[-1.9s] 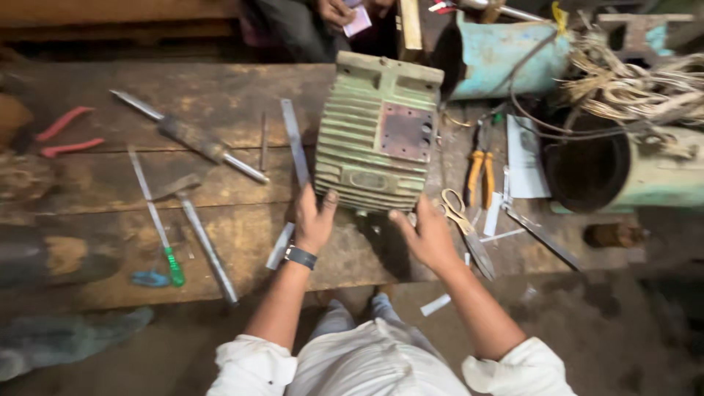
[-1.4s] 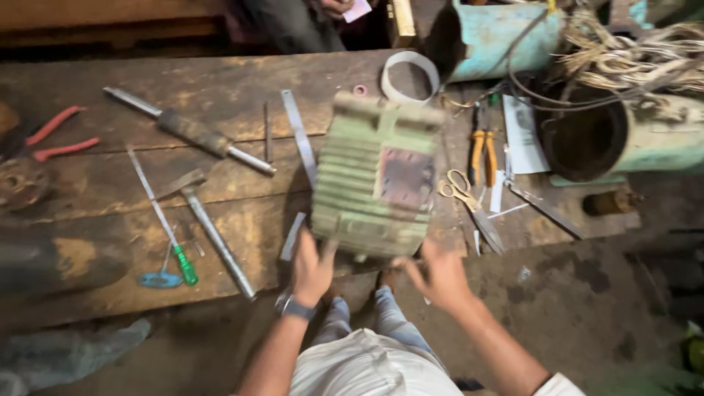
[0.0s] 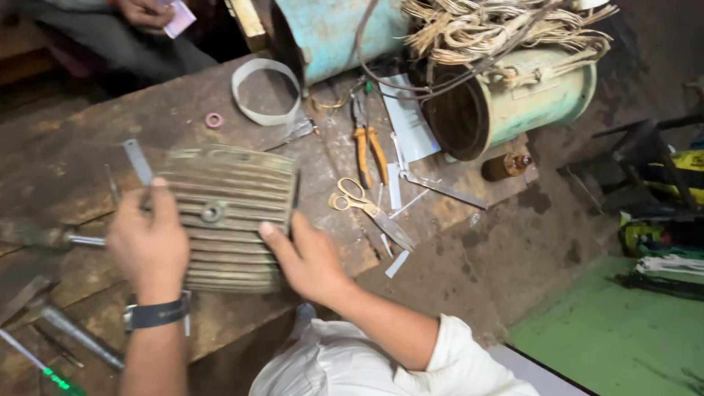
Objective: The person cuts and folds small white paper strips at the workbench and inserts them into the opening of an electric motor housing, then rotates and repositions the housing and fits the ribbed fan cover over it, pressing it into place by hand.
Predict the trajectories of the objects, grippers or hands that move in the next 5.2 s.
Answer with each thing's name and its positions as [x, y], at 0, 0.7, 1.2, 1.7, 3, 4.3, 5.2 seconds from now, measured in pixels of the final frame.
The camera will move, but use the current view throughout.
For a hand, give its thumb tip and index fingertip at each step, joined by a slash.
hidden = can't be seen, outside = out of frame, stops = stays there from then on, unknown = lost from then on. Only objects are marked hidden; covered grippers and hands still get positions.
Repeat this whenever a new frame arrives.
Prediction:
small white paper strip: [394, 187] [394, 187] [398, 175] [413, 179] [320, 331] [344, 285] [397, 270]
left hand: [161, 187]/[154, 198] [156, 208]/[153, 211] [283, 298]/[259, 292] [338, 309]/[325, 296] [315, 312]/[314, 302] [357, 294]/[341, 271] [396, 266]/[393, 256]
right hand: [268, 229]/[276, 218] [400, 200]/[403, 170] [404, 203]/[399, 174] [419, 205]/[419, 181] [335, 336]/[339, 323] [369, 282]/[366, 268] [417, 270]/[413, 256]

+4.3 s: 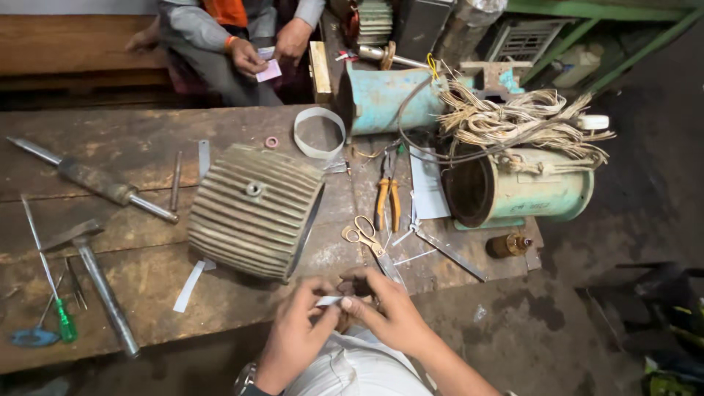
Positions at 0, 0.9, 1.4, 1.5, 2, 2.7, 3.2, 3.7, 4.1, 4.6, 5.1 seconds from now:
small white paper strip: [329, 300] [384, 299] [379, 316] [385, 315] [377, 313] [323, 257] [326, 256] [326, 255] [343, 263] [370, 276] [348, 268]
brass-handled scissors: [376, 247] [376, 247] [376, 247] [376, 247] [376, 247] [368, 248] [361, 263] [362, 264] [372, 244] [392, 255] [395, 253]
left hand: [337, 308]/[329, 284] [379, 291]/[378, 282] [375, 295]/[372, 286] [379, 300]/[375, 291] [379, 297]/[377, 290] [341, 283]/[341, 269] [340, 283]/[342, 268] [341, 282]/[342, 265] [345, 269]/[353, 258] [374, 293]/[364, 272] [362, 257]/[359, 254]
right hand: [351, 299]/[352, 286] [396, 301]/[396, 287] [385, 296]/[387, 289] [390, 296]/[388, 290] [388, 299]/[387, 293] [366, 253]/[373, 238] [349, 256]/[351, 247] [348, 260]/[350, 248] [356, 236]/[358, 225] [364, 259]/[363, 252] [379, 257]/[383, 249]

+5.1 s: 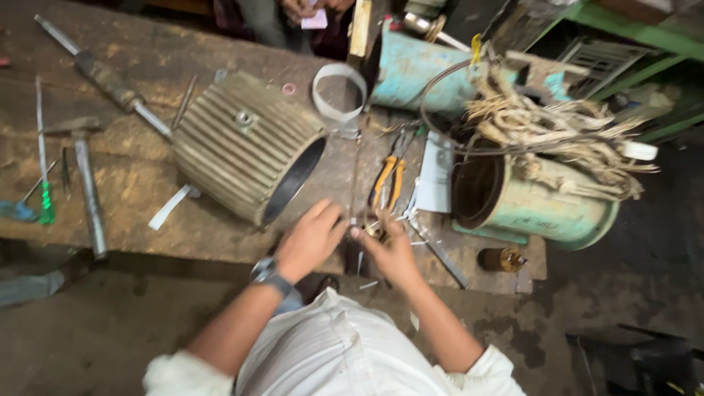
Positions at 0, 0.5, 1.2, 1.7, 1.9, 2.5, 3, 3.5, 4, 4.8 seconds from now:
small white paper strip: [322, 232] [310, 224] [312, 224] [328, 232] [336, 237] [292, 227] [288, 200] [287, 198] [287, 195] hidden
brass-handled scissors: [376, 232] [347, 225] [343, 235] [361, 216] [366, 225] stops
left hand: [338, 225]/[336, 221] [325, 256]/[329, 230] [328, 253]/[330, 240] [329, 232]/[334, 223] [322, 231]/[320, 224] [262, 243]/[266, 238] [211, 254]/[216, 250] [204, 249]/[209, 246] [188, 237]/[193, 231] [178, 123]/[214, 135]
right hand: [358, 231]/[364, 225] [341, 227]/[343, 214] [348, 227]/[343, 215] [356, 230]/[364, 208] [332, 247]/[341, 222] [289, 238]/[292, 220] [276, 195]/[281, 188] [273, 190]/[281, 174] [277, 197]/[281, 182] [271, 194]/[272, 174]

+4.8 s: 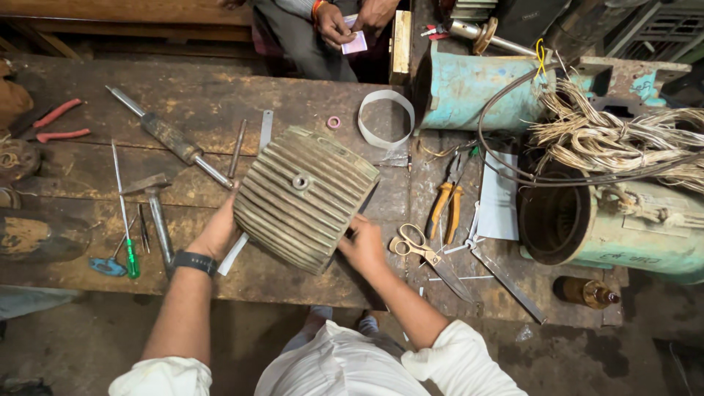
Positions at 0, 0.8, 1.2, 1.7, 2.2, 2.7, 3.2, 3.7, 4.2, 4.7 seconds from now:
left hand: [241, 178]/[273, 181] [233, 174]/[265, 181] [234, 178]/[266, 180] [242, 178]/[272, 177] [236, 175]/[263, 168] [239, 174]/[273, 170] [231, 202]/[237, 190] [231, 244]/[225, 221] [253, 247]/[254, 225] [227, 250]/[220, 227]
right hand: [333, 235]/[332, 216] [334, 251]/[331, 234] [330, 257]/[324, 236] [333, 261]/[327, 234] [332, 259]/[320, 236] [376, 289]/[391, 244] [414, 310]/[425, 293] [411, 319]/[452, 306] [413, 300]/[462, 281] [388, 323]/[435, 304]

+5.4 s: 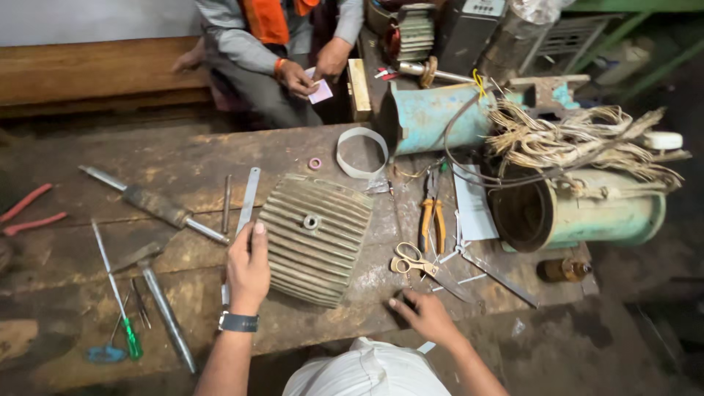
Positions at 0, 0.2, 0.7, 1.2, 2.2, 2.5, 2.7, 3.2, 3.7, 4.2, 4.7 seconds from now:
ribbed green motor housing: [311, 240] [314, 239] [311, 239] [317, 237] [312, 246] [327, 249] [335, 244] [345, 246] [338, 255] [328, 255] [335, 254]
left hand: [260, 225]/[264, 226] [259, 225]/[263, 235] [239, 224]/[249, 249] [242, 224]/[255, 240] [323, 294]/[276, 269] [293, 306]/[292, 288] [281, 270]/[278, 257] [304, 241]/[305, 239] [300, 251]/[299, 235] [290, 247]/[290, 228] [304, 254]/[282, 224]
right hand: [391, 301]/[404, 303] [396, 287]/[405, 296] [435, 308]/[450, 269] [394, 302]/[410, 304] [325, 255]/[328, 213] [324, 247]/[327, 212] [314, 237]/[324, 208] [313, 237]/[327, 209] [322, 247]/[325, 215] [322, 249]/[328, 217] [387, 232]/[371, 232]

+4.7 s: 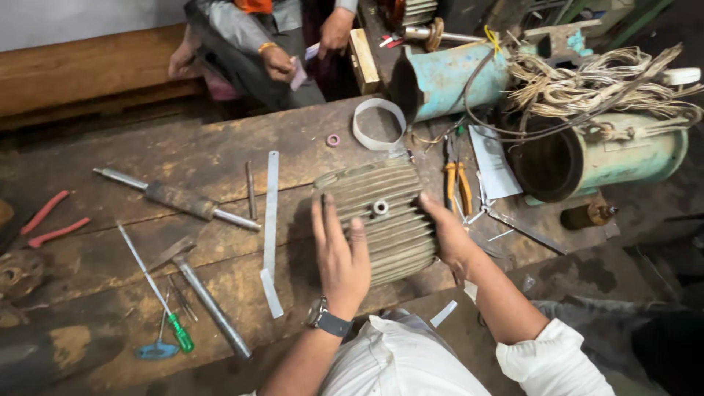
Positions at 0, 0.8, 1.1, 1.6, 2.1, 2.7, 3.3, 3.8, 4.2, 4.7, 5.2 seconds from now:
ribbed green motor housing: [374, 222] [343, 217] stops
left hand: [357, 221]/[327, 195] [293, 185]/[289, 205] [283, 184]/[280, 208] [308, 258]/[281, 251] [304, 309]/[292, 298] [277, 270]/[265, 252] [253, 274]/[248, 259] [260, 272]/[249, 257] [260, 273]/[250, 255] [260, 273]/[252, 256] [266, 232]/[260, 215]
right hand: [423, 195]/[404, 198] [426, 253]/[425, 233] [437, 247]/[438, 241] [440, 245]/[438, 238] [433, 240]/[435, 235] [429, 240]/[437, 237] [424, 236]/[435, 242] stops

